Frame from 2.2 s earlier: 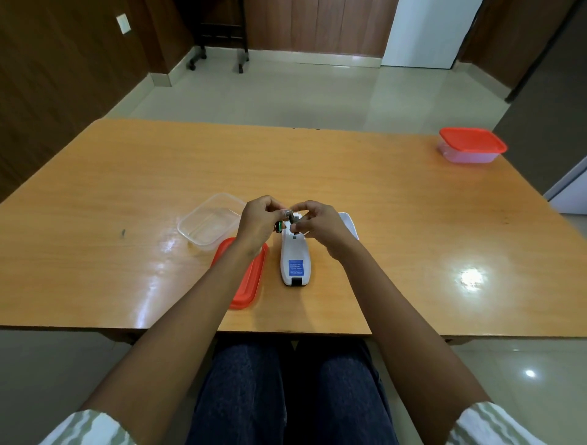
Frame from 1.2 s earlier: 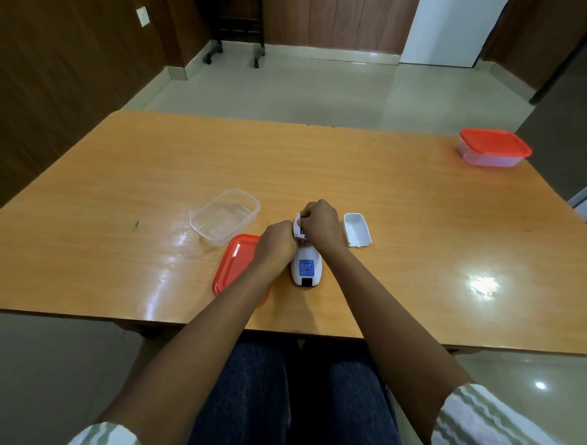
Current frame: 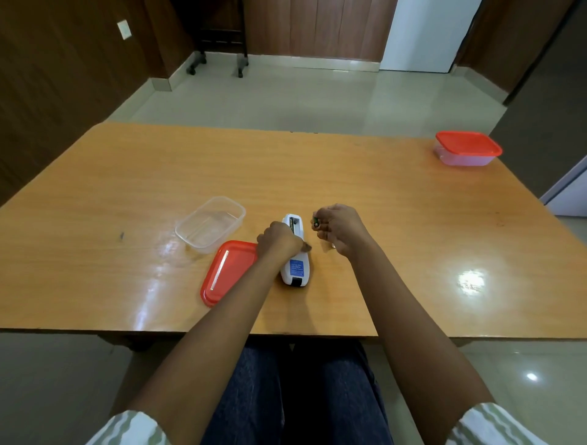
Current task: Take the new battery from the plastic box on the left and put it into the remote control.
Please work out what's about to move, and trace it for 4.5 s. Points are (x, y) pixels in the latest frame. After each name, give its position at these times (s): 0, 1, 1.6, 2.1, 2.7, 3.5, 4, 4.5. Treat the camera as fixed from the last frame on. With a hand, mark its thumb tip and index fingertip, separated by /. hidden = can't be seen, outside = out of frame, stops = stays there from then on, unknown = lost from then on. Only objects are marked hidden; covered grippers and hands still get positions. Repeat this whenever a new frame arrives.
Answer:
white remote control: (294, 251) (303, 251) (301, 251) (303, 252) (303, 253) (304, 252) (308, 248) (307, 254)
black battery: (292, 225) (292, 225) (292, 225) (302, 225) (305, 228) hidden hidden hidden
black battery: (316, 222) (306, 226) (301, 227) (308, 227) (310, 229) hidden hidden hidden
white battery cover: (338, 231) (338, 231) (338, 231) (338, 231) (325, 214) (311, 225) (316, 225) (316, 229)
left hand: (311, 246)/(281, 235) (312, 245)/(304, 226) (309, 244)/(308, 233) (311, 248)/(308, 229) (313, 248)/(309, 230) (312, 252)/(312, 232) (312, 257)/(315, 246) (312, 259)/(314, 251)
right hand: (317, 216)/(318, 215) (312, 217)/(307, 220) (300, 236)/(299, 228) (313, 212)/(316, 209) (337, 213)/(338, 213) (312, 216)/(311, 214) (320, 215)/(318, 212) (327, 218)/(320, 220)

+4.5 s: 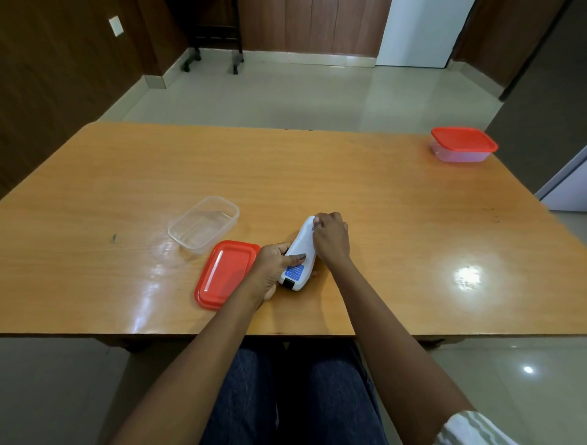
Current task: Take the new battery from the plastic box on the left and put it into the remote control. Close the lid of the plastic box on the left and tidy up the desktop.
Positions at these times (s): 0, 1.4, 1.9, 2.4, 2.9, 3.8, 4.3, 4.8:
white remote control: (302, 253) (322, 238) stops
red plastic lid: (227, 274) (231, 275) (208, 176) (204, 219) (211, 221) (214, 249) (148, 258) outside
clear plastic box: (204, 224) (204, 224) (204, 224) (207, 231) (215, 230) (216, 258) (149, 267) (2, 271)
left hand: (307, 259)/(309, 251) (217, 290)/(220, 271) (150, 232)/(159, 230) (177, 232)/(183, 238) (180, 237)/(176, 227) (194, 249)/(174, 236) (110, 249)/(90, 249) outside
right hand: (322, 217)/(314, 219) (252, 257)/(251, 242) (222, 185)/(218, 185) (204, 223)/(199, 214) (232, 211)/(234, 213) (183, 179)/(207, 222) (42, 206)/(81, 236) (21, 243)/(11, 249)

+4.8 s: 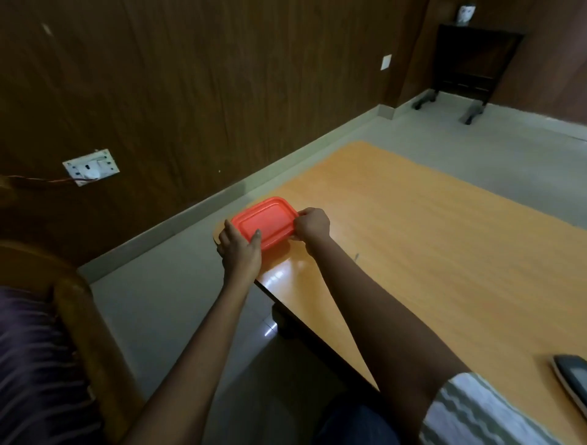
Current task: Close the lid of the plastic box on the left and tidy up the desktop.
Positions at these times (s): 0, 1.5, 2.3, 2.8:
white remote control: (574, 381) (574, 397) (529, 304) (527, 276)
red plastic lid: (265, 222) (243, 210) (243, 210) hidden
clear plastic box: (267, 232) (241, 221) (241, 221) hidden
left hand: (256, 229)/(223, 218) (558, 374)/(543, 353) (555, 326)/(576, 312) (549, 284)/(564, 277)
right hand: (303, 228)/(292, 227) outside (561, 315)/(571, 312) (550, 278)/(560, 280)

